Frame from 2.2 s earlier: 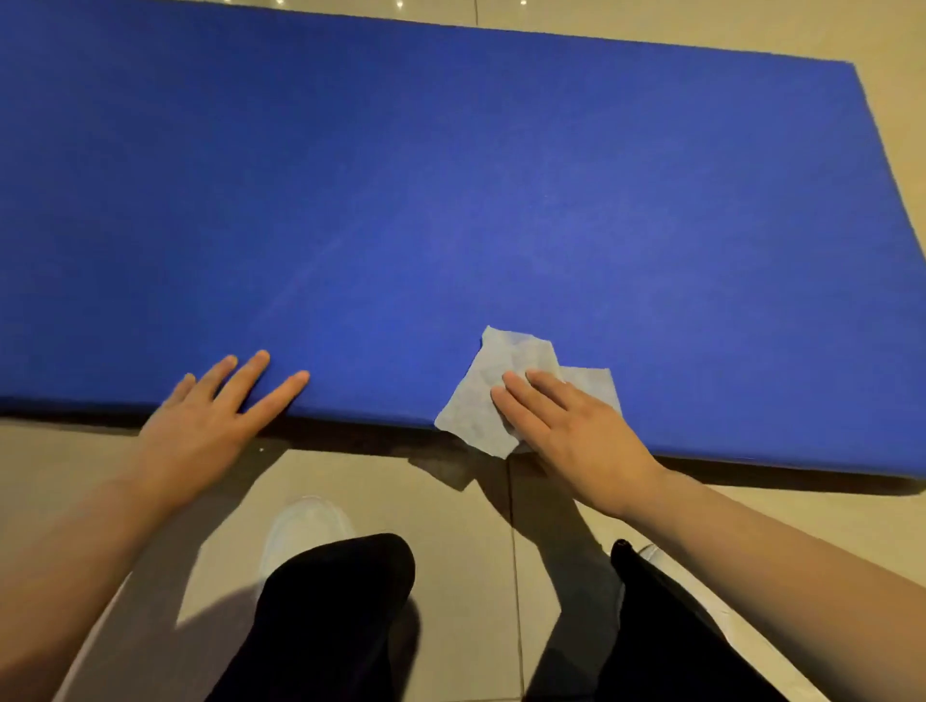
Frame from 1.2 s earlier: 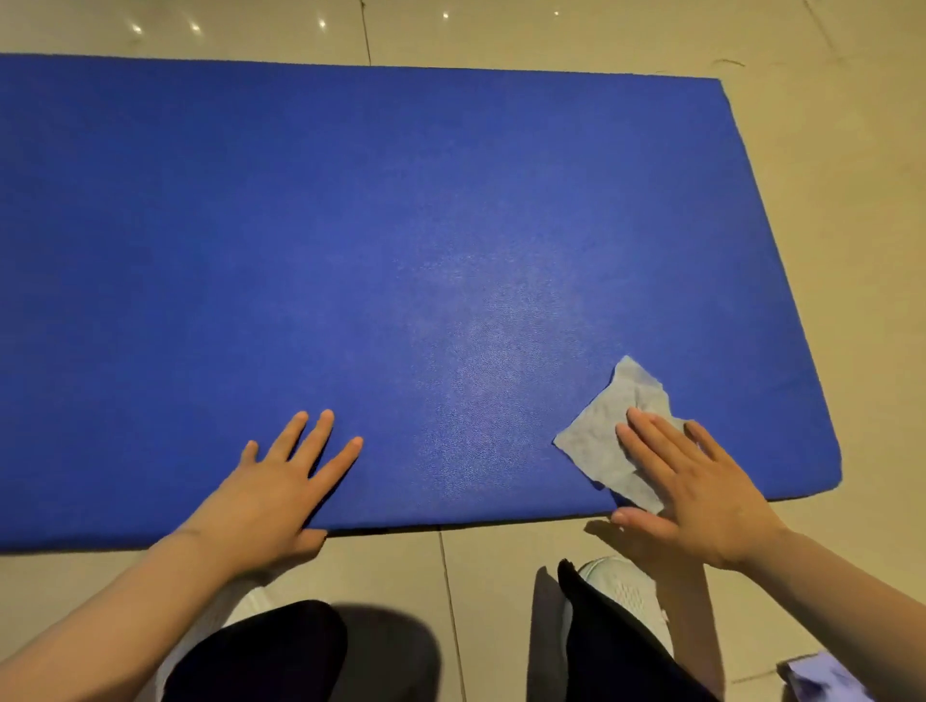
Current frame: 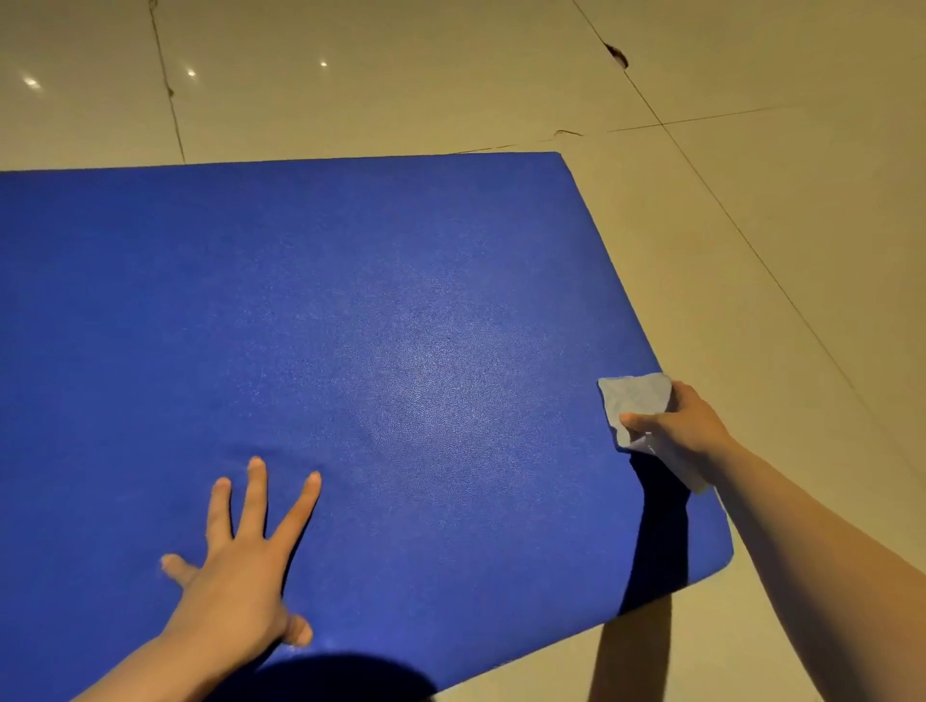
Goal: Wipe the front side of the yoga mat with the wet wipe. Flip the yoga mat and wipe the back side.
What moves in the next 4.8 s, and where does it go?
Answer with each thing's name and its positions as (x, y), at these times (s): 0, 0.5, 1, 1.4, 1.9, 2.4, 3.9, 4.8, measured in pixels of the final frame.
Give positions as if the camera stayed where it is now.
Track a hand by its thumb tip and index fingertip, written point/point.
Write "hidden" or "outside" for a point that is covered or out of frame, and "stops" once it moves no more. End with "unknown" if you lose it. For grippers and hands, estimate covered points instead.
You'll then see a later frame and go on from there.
blue yoga mat: (289, 405) (217, 430) outside outside outside hidden outside hidden
white wet wipe: (644, 414) (732, 490) hidden hidden hidden hidden hidden hidden
left hand: (312, 626)/(304, 469) (281, 511)/(279, 370) unknown
right hand: (617, 420)/(641, 401) (737, 399)/(775, 391) unknown

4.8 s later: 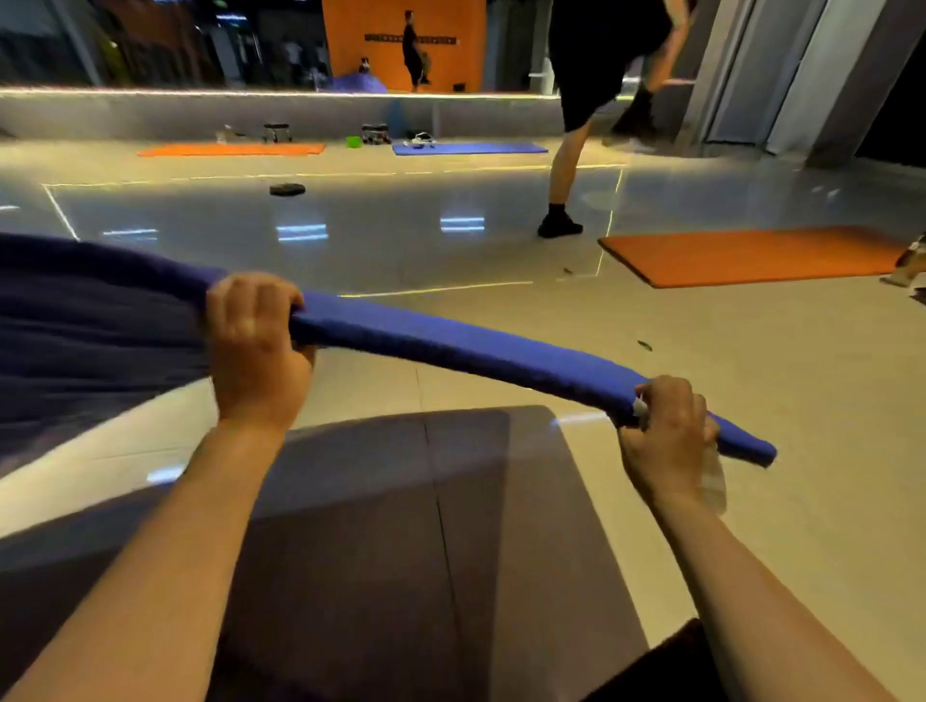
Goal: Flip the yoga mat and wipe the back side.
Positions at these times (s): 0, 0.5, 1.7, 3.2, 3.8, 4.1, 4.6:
blue yoga mat: (326, 321) (287, 487) (268, 385) (312, 526) (287, 560) stops
white wet wipe: (706, 463) (691, 480) (646, 524) (644, 578) (525, 505) (511, 532) (476, 537)
left hand: (286, 320)/(284, 300) (322, 547)/(308, 510) (264, 390)/(268, 366) (392, 608)/(420, 569) (521, 508)/(509, 503) (520, 540)/(503, 519) (441, 489)/(445, 502)
right hand: (635, 417)/(638, 400) (590, 477)/(602, 460) (553, 493)/(557, 475) (545, 554)/(557, 536) (525, 429)/(535, 459) (528, 498)/(535, 497) (497, 534)/(495, 521)

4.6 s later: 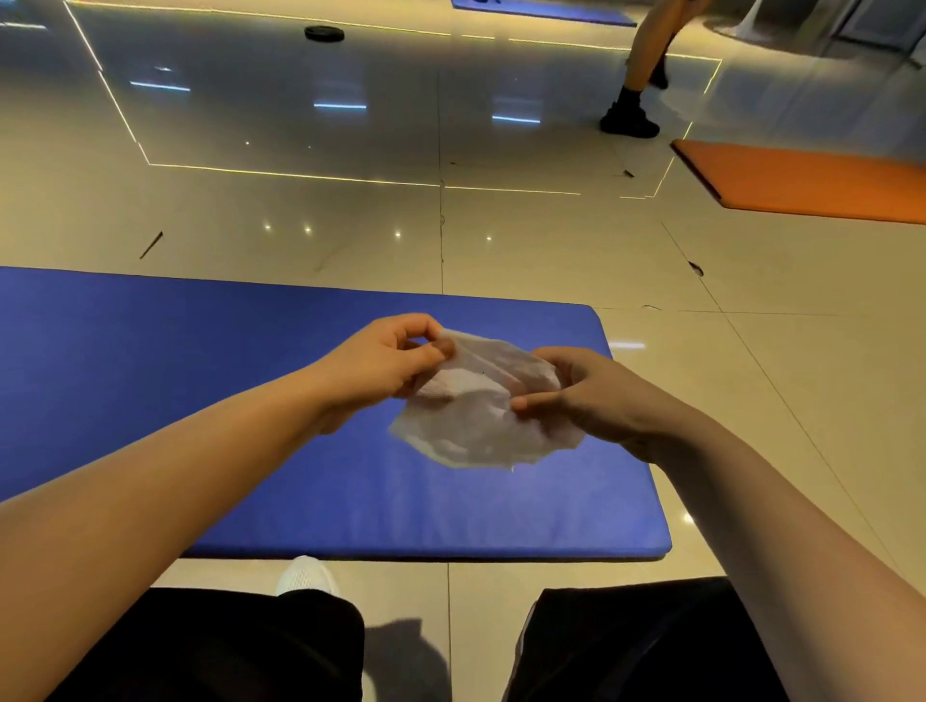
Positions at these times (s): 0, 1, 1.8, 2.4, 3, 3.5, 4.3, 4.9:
white wet wipe: (480, 405) (490, 384) (485, 358) (480, 380) (570, 392) (586, 496) (642, 511) (562, 515)
left hand: (450, 349)/(452, 363) (444, 360)/(442, 352) (453, 370)/(460, 305) (454, 325)/(449, 329) (532, 300)/(534, 330) (562, 474)/(551, 466) (505, 524)/(471, 488) (506, 526)/(471, 488)
right hand: (505, 405)/(505, 394) (536, 360)/(546, 325) (526, 388)/(533, 327) (529, 357)/(532, 332) (628, 362)/(612, 369) (609, 481)/(612, 479) (606, 523)/(623, 490) (546, 541)/(527, 520)

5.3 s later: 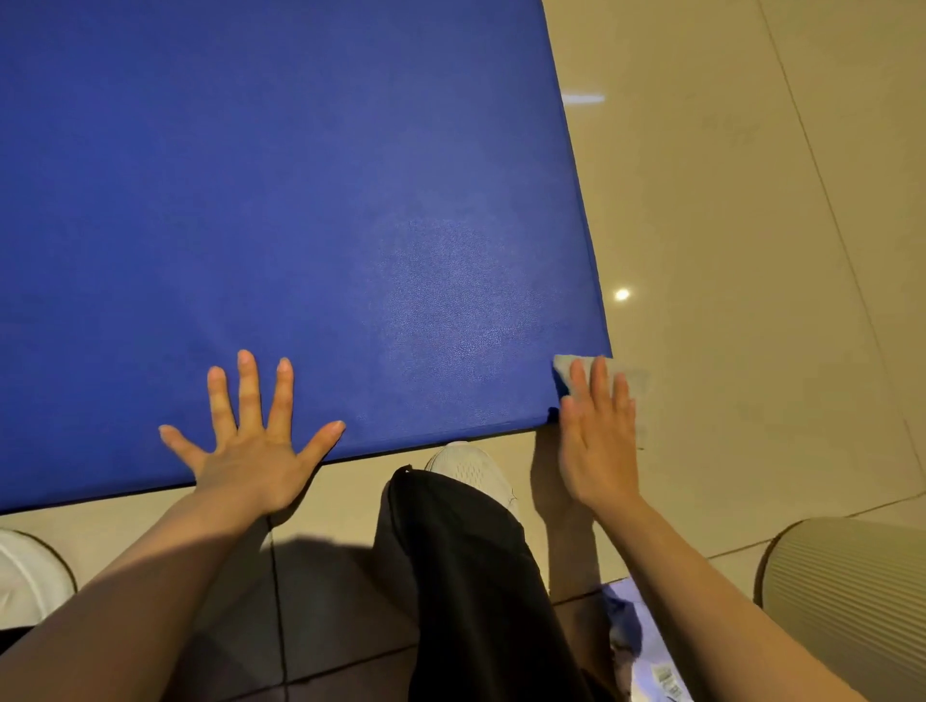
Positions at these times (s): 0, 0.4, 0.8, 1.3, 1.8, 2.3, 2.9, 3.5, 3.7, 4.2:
white wet wipe: (598, 388) (522, 396) (464, 359) (556, 310) (589, 282) (500, 239) (527, 182) (412, 156) (543, 108) (396, 90)
left hand: (344, 419)/(281, 358) (343, 419)/(280, 357) (342, 419)/(278, 360) (337, 418)/(275, 361) (332, 415)/(282, 389) (316, 371)/(279, 366) (314, 179)/(278, 143) (301, 172)/(271, 134) (306, 176)/(274, 136) (307, 183)/(275, 143)
right hand: (566, 395)/(578, 359) (494, 438)/(480, 394) (424, 397)/(416, 357) (492, 319)/(525, 278) (531, 272)/(578, 248) (435, 265)/(464, 225) (474, 227)/(494, 179) (349, 204)/(374, 157) (474, 122)/(519, 94) (353, 142)/(367, 98)

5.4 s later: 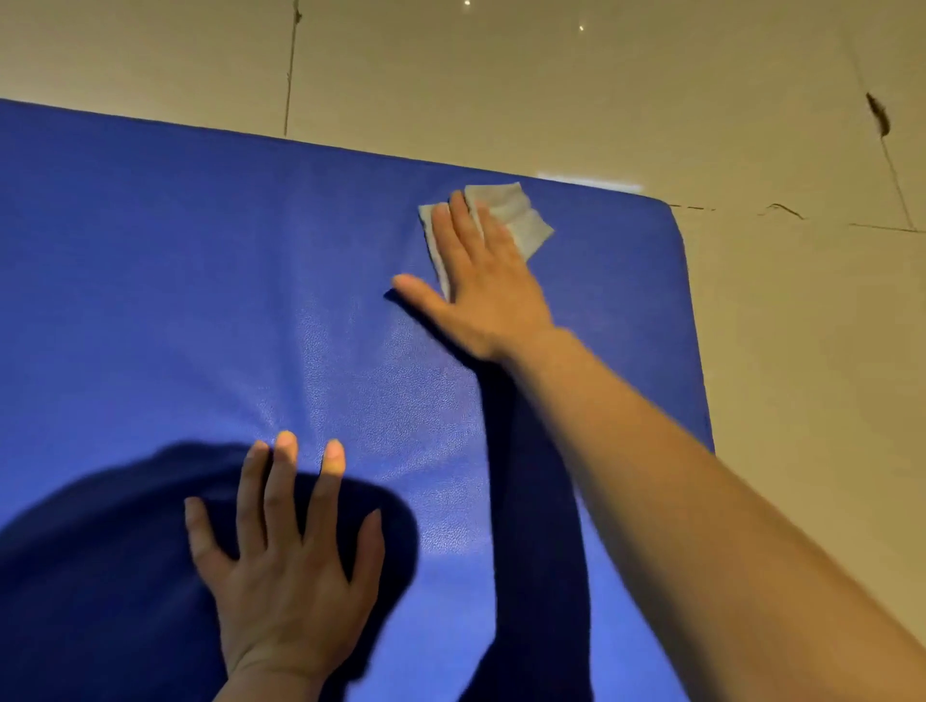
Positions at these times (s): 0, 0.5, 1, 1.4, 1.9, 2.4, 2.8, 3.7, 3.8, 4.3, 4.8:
white wet wipe: (483, 232) (544, 198) (663, 273) (613, 324) (535, 455) (721, 615) (556, 638) outside outside outside outside
left hand: (363, 515)/(323, 445) (364, 511)/(322, 443) (363, 511)/(328, 443) (360, 499)/(322, 435) (356, 593)/(323, 497) outside/(314, 610) outside outside outside outside outside
right hand: (397, 284)/(446, 205) (439, 203)/(515, 168) (589, 257)/(657, 238) (523, 344)/(574, 287) (427, 505)/(494, 409) (604, 607)/(687, 530) (447, 692)/(493, 575) outside/(668, 668) outside/(588, 692) outside outside

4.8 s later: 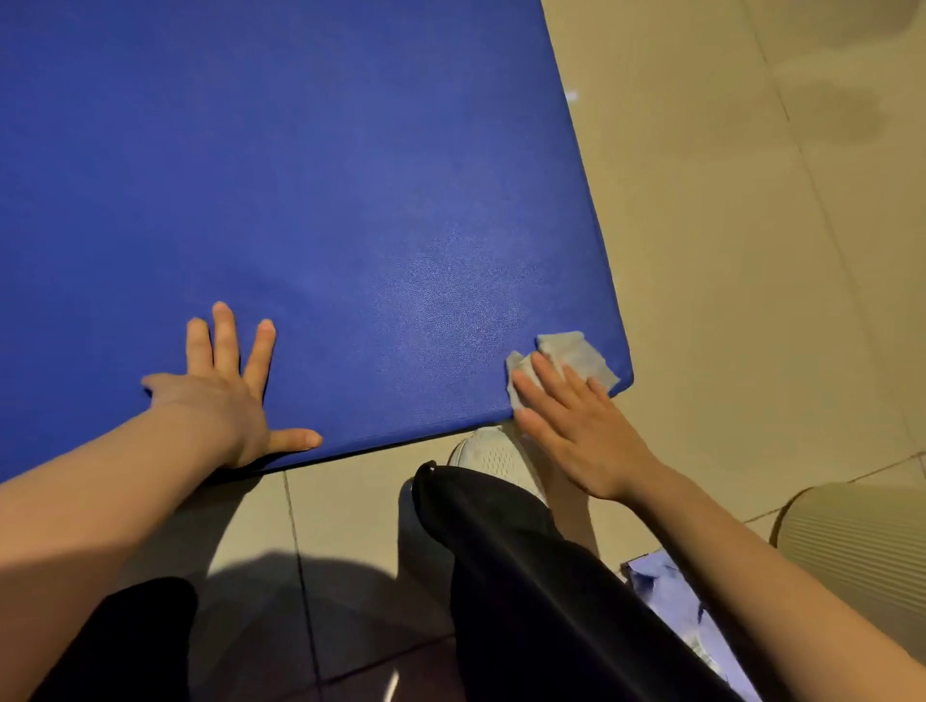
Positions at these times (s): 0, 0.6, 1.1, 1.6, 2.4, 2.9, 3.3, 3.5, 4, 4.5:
blue yoga mat: (239, 203) (239, 203) (239, 203) (239, 203) (181, 225) (220, 149) (290, 177) (284, 144) stops
white wet wipe: (558, 371) (437, 397) (604, 375) (404, 363) (436, 354) (555, 260) (646, 294) (648, 262) (409, 389) (534, 309)
left hand: (331, 429)/(255, 310) (328, 429)/(256, 311) (327, 431)/(263, 312) (269, 461)/(253, 335) (165, 464)/(267, 402) (255, 353)/(354, 293) (369, 372)/(448, 335) (383, 360)/(458, 309) (311, 337)/(277, 266) (323, 333)/(282, 268)
right hand: (535, 417)/(515, 361) (394, 475)/(388, 416) (567, 410)/(576, 359) (375, 431)/(378, 386) (416, 412)/(396, 364) (538, 310)/(518, 271) (625, 356)/(604, 307) (620, 317)/(608, 280) (390, 479)/(363, 418) (470, 378)/(482, 314)

